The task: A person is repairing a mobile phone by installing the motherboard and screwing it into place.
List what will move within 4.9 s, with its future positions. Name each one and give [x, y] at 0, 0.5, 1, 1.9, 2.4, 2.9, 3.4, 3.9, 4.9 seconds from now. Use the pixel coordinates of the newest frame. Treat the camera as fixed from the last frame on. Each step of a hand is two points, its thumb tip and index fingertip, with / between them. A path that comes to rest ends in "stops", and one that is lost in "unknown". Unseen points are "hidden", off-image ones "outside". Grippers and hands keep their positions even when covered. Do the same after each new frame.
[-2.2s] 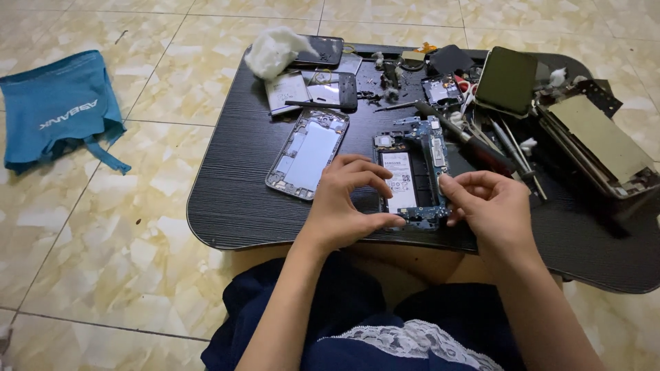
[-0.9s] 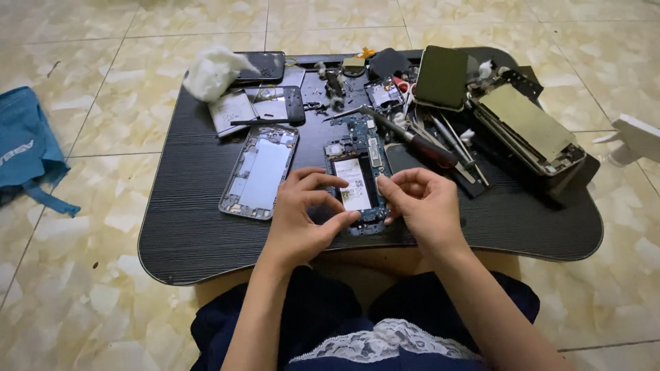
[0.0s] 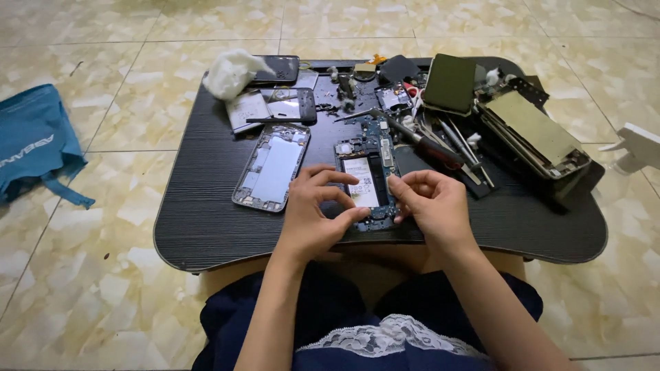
blue phone motherboard: [388, 165] [387, 164] [391, 165] [384, 165] [392, 171] [395, 171] [389, 173] [390, 165] [410, 169]
left hand: [368, 211]/[358, 213] [367, 211]/[358, 212] [366, 210]/[357, 213] [365, 214]/[358, 214] [369, 214]/[360, 208] [362, 206]/[355, 188] [350, 219]/[352, 208] [349, 216]/[352, 217] [340, 217]/[346, 219]
right hand: [392, 180]/[400, 186] [391, 178]/[398, 185] [389, 180]/[393, 183] [395, 175]/[396, 176] [403, 183]/[407, 182] [407, 183]/[410, 182] [402, 182]/[406, 182] [406, 174]/[408, 175] [429, 178]/[428, 180]

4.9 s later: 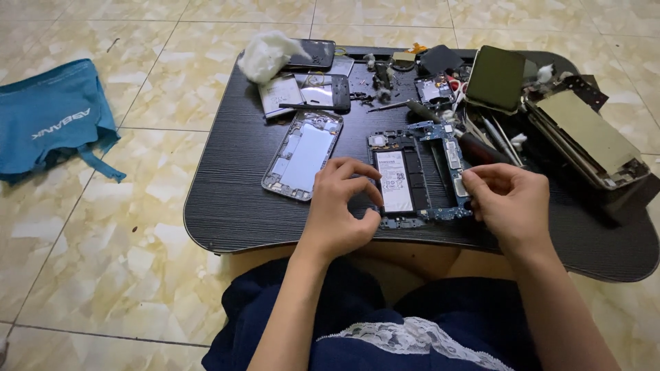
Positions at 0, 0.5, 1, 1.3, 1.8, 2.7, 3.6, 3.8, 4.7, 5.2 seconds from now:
slim gray precision screwdriver: [497, 140] [497, 140] [497, 140] [497, 140] [497, 140] [466, 152] [447, 186] [444, 188] [420, 187] [427, 183]
left hand: [370, 212]/[376, 215] [372, 211]/[377, 211] [375, 209]/[379, 206] [376, 208]/[379, 205] [377, 207]/[379, 203] [379, 180]/[374, 143] [389, 199]/[388, 186] stops
right hand: [467, 177]/[465, 179] [475, 178]/[479, 177] [473, 168]/[478, 169] [485, 164]/[487, 168] [519, 167]/[527, 158] [505, 160]/[498, 156] [424, 188]/[415, 198] [421, 191]/[413, 200] [403, 202]/[406, 213] [412, 206]/[411, 220]

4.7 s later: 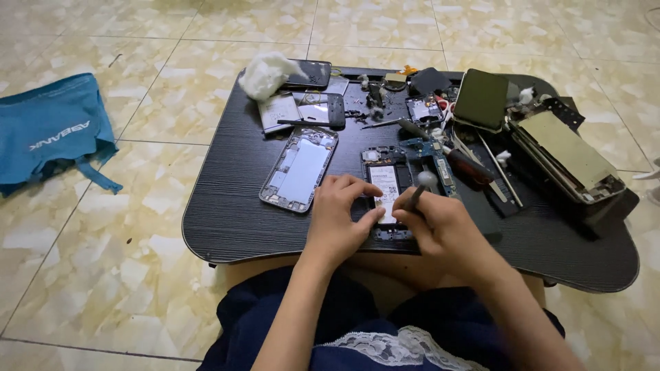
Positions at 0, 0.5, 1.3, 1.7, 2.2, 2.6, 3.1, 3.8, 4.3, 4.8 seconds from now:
left hand: [384, 212]/[381, 198] [383, 211]/[382, 198] [426, 200]/[427, 174] [425, 204]/[425, 186] [424, 206]/[422, 187] [421, 208]/[428, 187] [440, 209]/[437, 194] [430, 213]/[432, 197] [433, 216]/[432, 201] [426, 210]/[417, 193]
right hand: [398, 211]/[401, 222] [407, 216]/[405, 229] [405, 219]/[397, 228] [400, 220]/[398, 227] [393, 218]/[402, 219] [403, 220]/[403, 215] [399, 220]/[409, 234] [404, 217]/[403, 231] [410, 208]/[408, 234] [386, 225]/[405, 199]

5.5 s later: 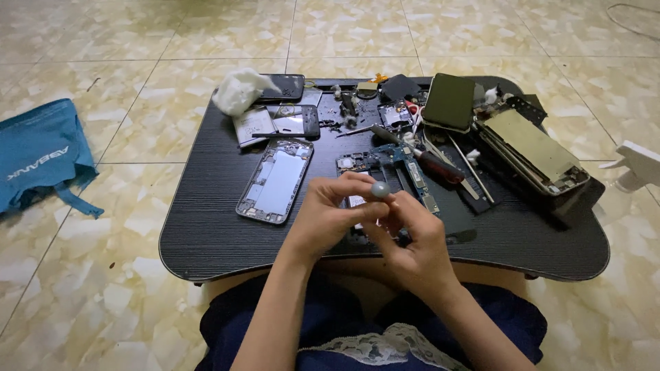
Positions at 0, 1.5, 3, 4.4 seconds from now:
slim gray precision screwdriver: [379, 197] [379, 185] [392, 190] [379, 184]
open phone chassis with white battery: [361, 200] [360, 188] stops
left hand: [389, 211]/[387, 193] [363, 233]/[358, 193] [363, 234]/[357, 197] [376, 212]/[380, 206]
right hand: [362, 220]/[363, 219] [372, 199]/[361, 181] [375, 203]/[371, 194] [362, 199]/[367, 199]

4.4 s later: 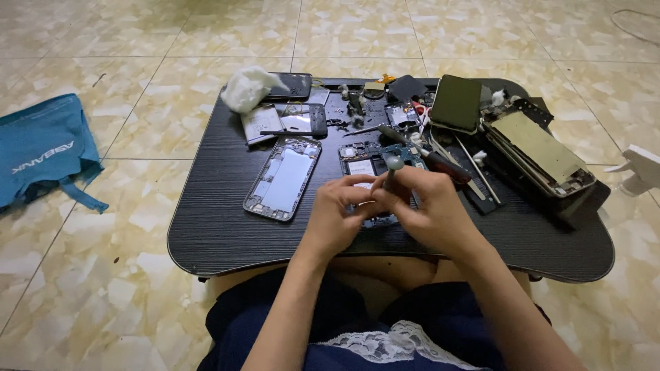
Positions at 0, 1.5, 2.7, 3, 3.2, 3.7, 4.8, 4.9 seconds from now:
slim gray precision screwdriver: [390, 179] [392, 177] [414, 177] [435, 176] [440, 176] [447, 176] [517, 167] [517, 168]
left hand: [385, 208]/[389, 202] [383, 205]/[382, 193] [367, 214]/[374, 205] [378, 215]/[372, 208] [379, 212]/[371, 213] [382, 207]/[373, 211] [290, 171]/[292, 171] [310, 170]/[310, 170]
right hand: [373, 194]/[377, 194] [373, 189]/[378, 187] [398, 174]/[402, 177] [419, 174]/[423, 175] [434, 168]/[434, 172] [440, 168]/[439, 171] [520, 149]/[506, 164] [521, 148]/[503, 167]

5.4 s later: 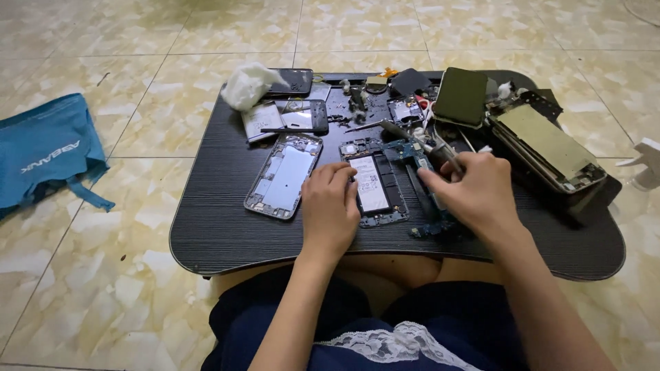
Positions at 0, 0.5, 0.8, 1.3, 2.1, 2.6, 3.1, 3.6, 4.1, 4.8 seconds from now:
blue phone motherboard: [427, 173] [421, 172] [418, 171] [388, 168] [376, 165] [375, 165] [374, 165] [375, 167] [377, 182] hidden
slim gray precision screwdriver: [454, 165] [439, 163] [437, 163] [411, 160] [393, 152] [392, 153] [395, 157] [398, 155] [378, 158] [371, 158]
left hand: [355, 182]/[358, 174] [365, 192]/[365, 170] [368, 192]/[365, 173] [361, 190]/[362, 170] [353, 185]/[355, 173] [353, 186]/[355, 176] [354, 185]/[355, 175] [353, 186]/[354, 175] [353, 186]/[354, 176] [384, 217]/[363, 174]
right hand: [425, 174]/[443, 178] [419, 179]/[436, 185] [420, 180]/[435, 183] [396, 176]/[408, 181] [382, 169]/[395, 171] [382, 170]/[393, 174] [385, 173]/[395, 174] [386, 171]/[395, 168] [377, 164]/[365, 150] [374, 162]/[368, 157]

